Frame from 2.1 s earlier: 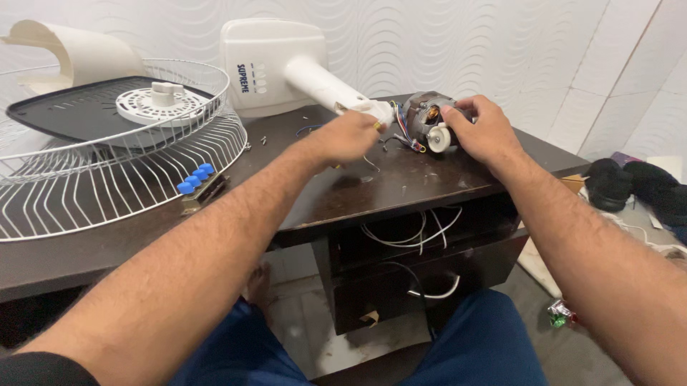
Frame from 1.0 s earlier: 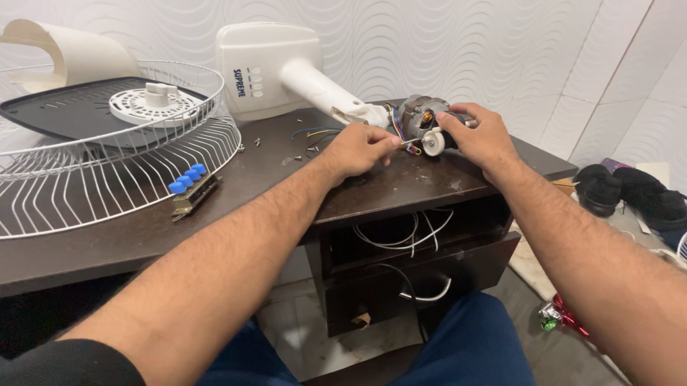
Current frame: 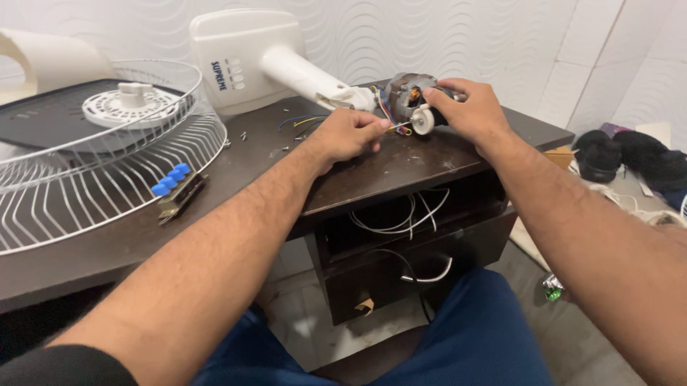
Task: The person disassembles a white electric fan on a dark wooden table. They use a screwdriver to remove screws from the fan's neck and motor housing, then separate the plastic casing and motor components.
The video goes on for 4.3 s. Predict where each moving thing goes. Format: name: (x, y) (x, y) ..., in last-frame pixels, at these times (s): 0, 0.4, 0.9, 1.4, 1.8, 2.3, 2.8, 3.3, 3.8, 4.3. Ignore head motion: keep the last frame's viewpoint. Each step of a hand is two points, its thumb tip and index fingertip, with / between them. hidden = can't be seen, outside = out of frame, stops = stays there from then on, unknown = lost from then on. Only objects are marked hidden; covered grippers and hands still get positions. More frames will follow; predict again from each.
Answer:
left hand: (387, 124)/(387, 138) (374, 131)/(381, 130) (379, 129)/(380, 136) (379, 127)/(381, 137) (385, 122)/(375, 144) (384, 130)/(381, 127) (382, 130)/(367, 128) (379, 117)/(361, 129) (386, 118)/(376, 126) (390, 139)/(370, 125)

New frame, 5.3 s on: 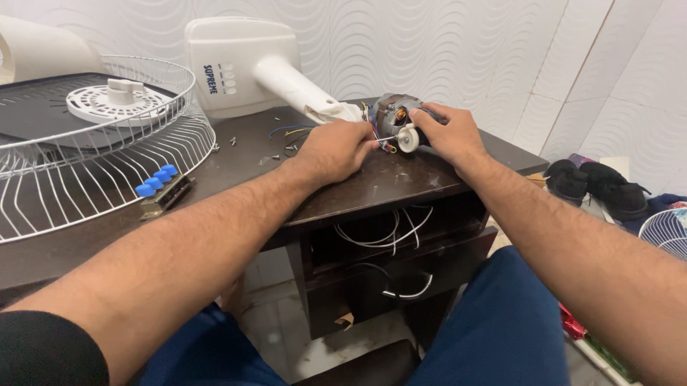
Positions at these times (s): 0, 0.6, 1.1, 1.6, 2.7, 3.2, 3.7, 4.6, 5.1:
left hand: (375, 147)/(369, 143) (394, 145)/(377, 122) (400, 146)/(383, 137) (399, 135)/(387, 139) (273, 90)/(265, 97) (380, 152)/(376, 150) (380, 151)/(380, 142) (375, 149)/(377, 143) (381, 143)/(368, 142)

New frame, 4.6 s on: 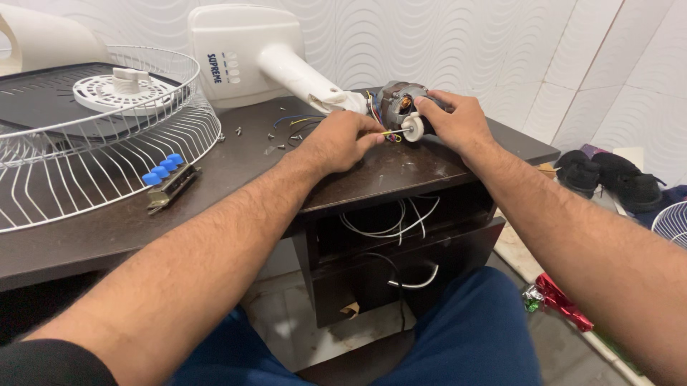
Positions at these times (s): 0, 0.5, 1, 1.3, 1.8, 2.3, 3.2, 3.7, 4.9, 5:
left hand: (381, 142)/(382, 136) (386, 136)/(374, 135) (386, 129)/(373, 140) (380, 130)/(367, 137) (392, 144)/(368, 125) (385, 131)/(367, 139) (389, 143)/(370, 128) (385, 130)/(369, 143) (389, 133)/(378, 137) (388, 130)/(373, 143)

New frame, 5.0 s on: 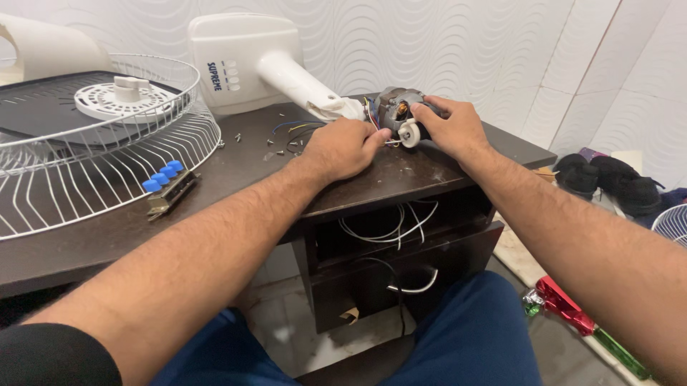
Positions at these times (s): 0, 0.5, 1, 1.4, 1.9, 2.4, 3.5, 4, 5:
yellow-handled screwdriver: (389, 142) (406, 125) (409, 137) (333, 119) (320, 103) (406, 133) (405, 133) (393, 130) (304, 80)
white plastic gear wheel: (409, 134) (409, 134) (409, 134) (409, 134) (409, 134) (407, 130) (401, 132) (394, 137) (310, 73)
left hand: (387, 135)/(372, 148) (406, 141)/(400, 124) (406, 147)/(401, 134) (340, 131)/(335, 124) (343, 108)/(326, 102) (413, 149)/(401, 119) (407, 148)/(396, 118) (404, 153)/(386, 128) (317, 89)/(302, 80)
right hand: (415, 108)/(424, 100) (417, 108)/(426, 101) (416, 109)/(426, 101) (416, 108)/(426, 102) (418, 108)/(429, 102) (427, 93)/(428, 119) (414, 106)/(426, 108) (415, 104)/(424, 107) (463, 90)/(449, 105)

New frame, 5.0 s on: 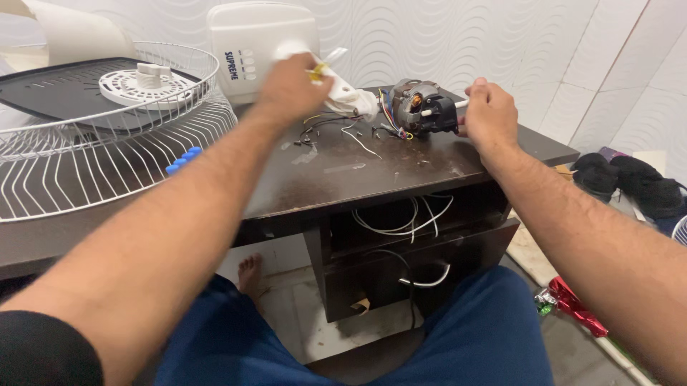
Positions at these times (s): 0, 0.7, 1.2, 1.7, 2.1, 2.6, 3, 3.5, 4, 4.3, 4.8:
yellow-handled screwdriver: (319, 72) (416, 119) (418, 123) (395, 97) (354, 84) (331, 90) (336, 92) (332, 94) (328, 90) (337, 103) (338, 95)
white plastic gear wheel: (326, 64) (270, 130) stops
black gearbox cover with white shaft: (453, 114) (463, 111) (470, 109) (465, 90) (385, 105) (358, 116) (362, 111) (358, 106) (346, 114) (352, 122) (362, 102)
white oscillation knob: (463, 104) (477, 104) (487, 104) (481, 86) (399, 93) (379, 116) (387, 108) (371, 106) (359, 114) (364, 119) (373, 115)
left hand: (332, 80)/(317, 71) (426, 135)/(428, 93) (423, 134)/(428, 96) (416, 95)/(401, 86) (376, 91)/(374, 97) (350, 97)/(352, 94) (357, 103)/(353, 103) (361, 106)/(359, 95) (352, 92)/(352, 117) (356, 93)/(356, 124) (367, 99)/(367, 109)
right hand: (480, 84)/(464, 99) (442, 98)/(447, 103) (497, 98)/(486, 92) (495, 77)/(488, 85) (412, 78)/(407, 83) (356, 119)/(360, 101) (372, 102)/(368, 106) (378, 103)/(363, 98) (369, 105)/(361, 99) (367, 116)/(366, 106) (368, 108)/(367, 112)

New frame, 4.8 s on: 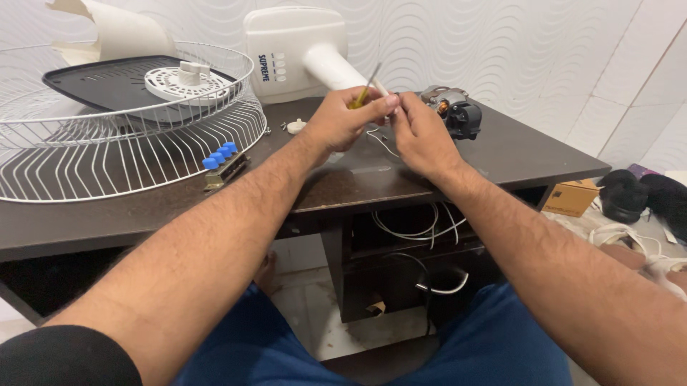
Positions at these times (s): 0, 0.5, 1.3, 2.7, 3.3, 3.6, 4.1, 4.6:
black gearbox cover with white shaft: (388, 101) (399, 99) (401, 94) (386, 102) (382, 87) (381, 84) (378, 87) (380, 94)
left hand: (393, 98)/(392, 109) (396, 99)/(388, 116) (390, 101)/(395, 101) (397, 95)/(394, 120) (390, 94)/(385, 103) (385, 92)/(381, 93) (389, 102)/(384, 87) (390, 108)/(386, 88)
right hand: (393, 108)/(392, 111) (394, 107)/(394, 119) (405, 96)/(398, 123) (395, 106)/(397, 129) (389, 103)/(382, 118) (391, 106)/(385, 112) (389, 108)/(384, 105) (390, 112)/(386, 108)

